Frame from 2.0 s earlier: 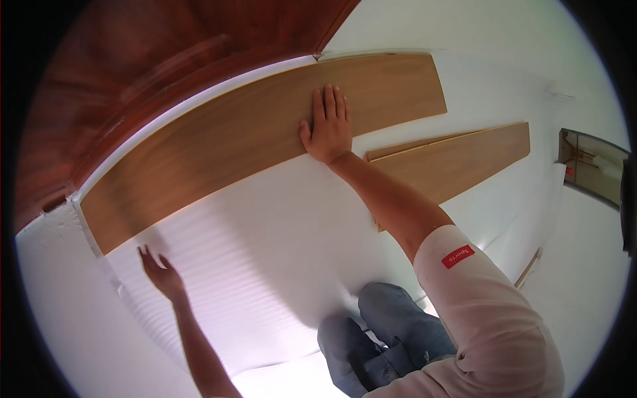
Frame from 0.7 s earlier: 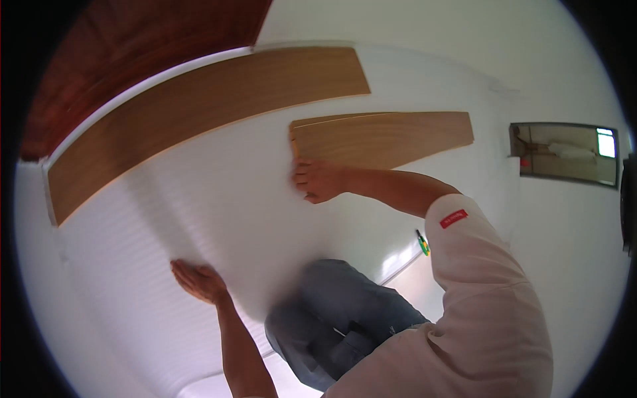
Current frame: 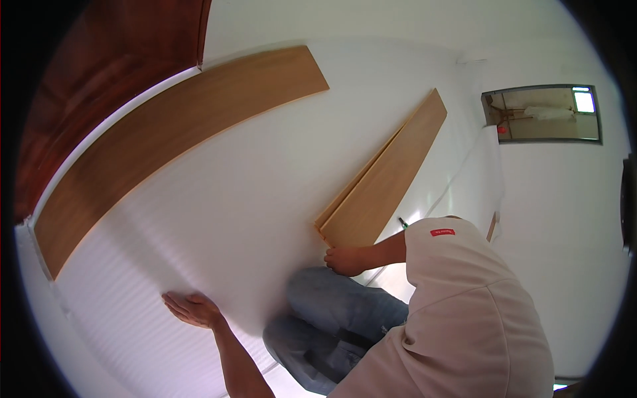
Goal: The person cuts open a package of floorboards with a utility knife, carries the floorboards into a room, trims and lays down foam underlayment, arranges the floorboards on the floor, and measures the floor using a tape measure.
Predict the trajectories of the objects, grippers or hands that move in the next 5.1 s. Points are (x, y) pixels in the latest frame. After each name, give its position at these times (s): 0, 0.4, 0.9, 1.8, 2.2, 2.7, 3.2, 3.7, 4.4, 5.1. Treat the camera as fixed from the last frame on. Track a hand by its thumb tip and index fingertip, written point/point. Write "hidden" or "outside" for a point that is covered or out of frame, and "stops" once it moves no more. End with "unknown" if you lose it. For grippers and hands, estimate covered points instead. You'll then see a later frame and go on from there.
wooden floorboard: (393, 179) (402, 185) (405, 184) (479, 261) (470, 315) (444, 293) (471, 176) (420, 153) (392, 280) (259, 162)
wooden floorboard: (366, 171) (392, 167) stops
left hand: (185, 298)/(167, 293) (182, 300)/(164, 297) (247, 372)/(244, 367) (365, 340)/(348, 323) outside/(354, 397) outside (352, 390)/(342, 381) outside (322, 314)/(312, 295) (241, 208)/(244, 196)
right hand: (338, 272)/(339, 267) (374, 262)/(374, 256) (372, 250)/(366, 261) (406, 299)/(384, 296) (432, 254)/(410, 270) (446, 198)/(428, 196) (578, 163)/(580, 164) (564, 212)/(546, 189) (360, 238)/(355, 217) (296, 170)/(290, 166)

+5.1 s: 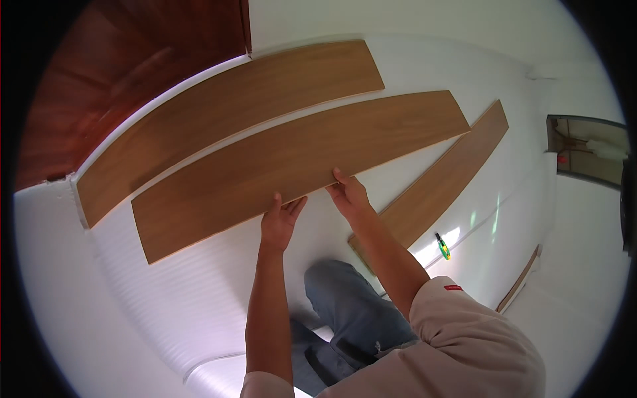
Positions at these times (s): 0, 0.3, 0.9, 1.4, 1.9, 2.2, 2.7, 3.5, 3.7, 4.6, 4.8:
wooden floorboard: (299, 159) (310, 156) (303, 155) (311, 156) (316, 166) (310, 175) (336, 177) (332, 179) (335, 181) (314, 198) (308, 187)
left hand: (278, 197)/(285, 186) (252, 209)/(266, 202) (256, 197)/(268, 208) (230, 116)/(227, 98) (237, 104)/(230, 83) (240, 107)/(237, 84) stops
right hand: (341, 169)/(337, 163) (347, 160)/(344, 156) (344, 156)/(340, 152) (333, 167)/(320, 176) (336, 170)/(327, 183) (334, 171)/(324, 189) (332, 179)/(324, 200) (331, 180)/(325, 201) (333, 179)/(325, 199) (302, 198)/(295, 218) (298, 199)/(293, 219)

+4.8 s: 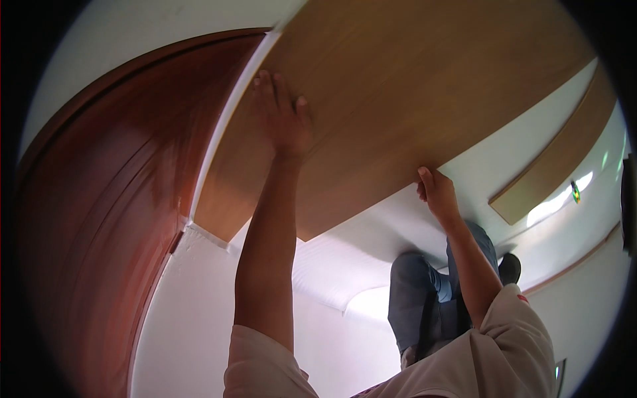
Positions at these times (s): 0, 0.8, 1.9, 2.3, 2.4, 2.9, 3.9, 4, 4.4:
wooden floorboard: (428, 114) (423, 129) (456, 107) (459, 99) (459, 99) (434, 88) stops
left hand: (308, 96)/(282, 73) (303, 94)/(300, 67) (298, 97)/(294, 70) (294, 100)/(293, 72) (295, 103)/(293, 75) (300, 102)/(280, 77) (344, 163)/(317, 153) (348, 161)/(321, 150) (339, 162)/(314, 152)
right hand: (424, 167)/(423, 187) (440, 166)/(433, 188) (491, 105)/(500, 100) (493, 78)/(509, 57) (492, 79)/(507, 57) (490, 72)/(507, 51) (486, 63)/(498, 41) (495, 65)/(507, 43) (488, 62)/(502, 40)

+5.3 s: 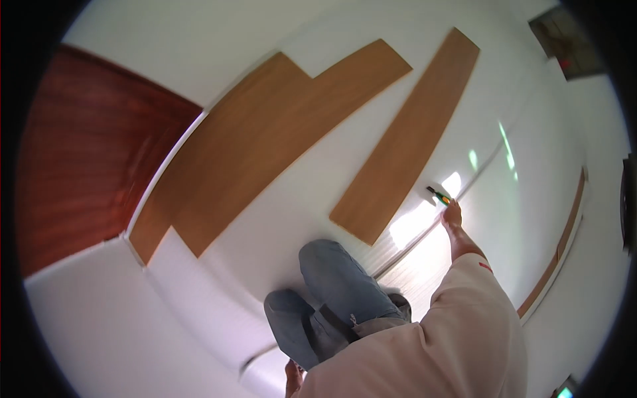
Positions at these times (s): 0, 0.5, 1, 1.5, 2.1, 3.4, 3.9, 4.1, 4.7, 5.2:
green and yellow utility knife: (441, 197) (430, 214) (404, 230) (406, 257) (409, 250) (346, 348) (387, 380) outside outside outside
left hand: (289, 352)/(295, 350) (298, 360)/(303, 352) (303, 349)/(308, 340) (317, 334)/(317, 327) (318, 334)/(318, 329) (336, 377)/(305, 385) outside outside outside outside
right hand: (444, 209)/(449, 201) (424, 215)/(427, 217) (395, 224)/(394, 219) (398, 245)/(400, 245) (403, 238)/(408, 239) (367, 318)/(362, 310) (411, 349)/(412, 338) (464, 379)/(472, 364) (480, 353)/(492, 343) outside/(460, 393)

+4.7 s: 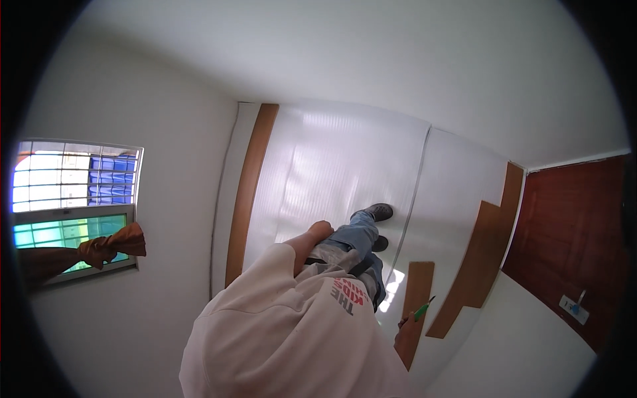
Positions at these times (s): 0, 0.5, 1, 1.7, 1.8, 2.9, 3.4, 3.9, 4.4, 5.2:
green and yellow utility knife: (421, 311) (446, 311) (409, 329) (422, 338) (436, 347) (434, 359) (407, 376) (392, 379) (442, 367) (512, 313)
red-brown wooden door: (572, 239) (572, 239) (572, 239) (572, 239) (572, 239) (572, 239) (572, 239) (593, 259) (599, 169) (529, 110)
left hand: (331, 233)/(327, 233) (350, 227)/(347, 226) (367, 196)/(361, 198) (504, 251)/(504, 245) (531, 278)/(534, 272) (564, 308)/(570, 297) (568, 306)/(568, 294) (561, 290)/(563, 280) (543, 254)/(551, 247) (502, 222)/(508, 206)
right hand: (413, 311)/(410, 315) (437, 308)/(432, 312) (401, 324)/(396, 326) (418, 334)/(412, 333) (432, 344)/(426, 344) (429, 358)/(423, 359) (403, 373)/(399, 373) (388, 376)/(383, 377) (437, 365)/(433, 366) (510, 316)/(507, 318)

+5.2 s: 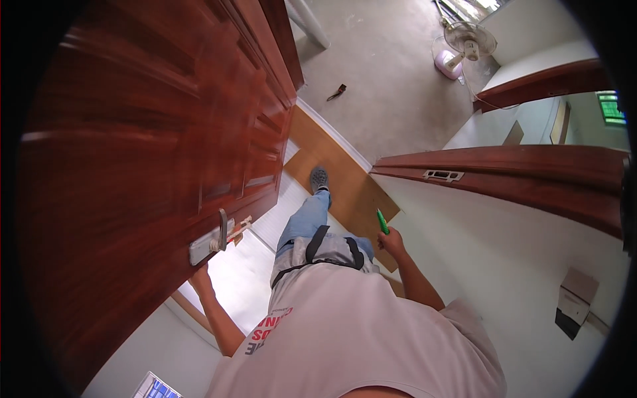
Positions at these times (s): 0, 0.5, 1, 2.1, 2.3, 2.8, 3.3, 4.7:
green and yellow utility knife: (383, 223) (385, 154) (384, 131) (347, 107) (377, 117) (377, 142) (390, 140) (394, 137)
red-brown wooden door: (149, 159) (164, 150) (155, 153) (191, 74) stops
black and orange tape measure: (341, 90) (341, 90) (341, 90) (341, 90) (341, 90) (341, 90) (346, 98) (382, 133)
left hand: (203, 253)/(190, 246) (199, 266)/(200, 265) (202, 218)/(178, 235) (340, 105)/(344, 99) (373, 112)/(379, 109) (382, 139)/(383, 145) (392, 135)/(395, 140) (398, 126)/(399, 126)
right hand: (381, 231)/(383, 233) (384, 165)/(386, 168) (389, 140)/(394, 141) (354, 99)/(350, 97) (364, 76)/(364, 75) (353, 80)/(342, 86) (346, 90)/(339, 94) (291, 165)/(293, 164)

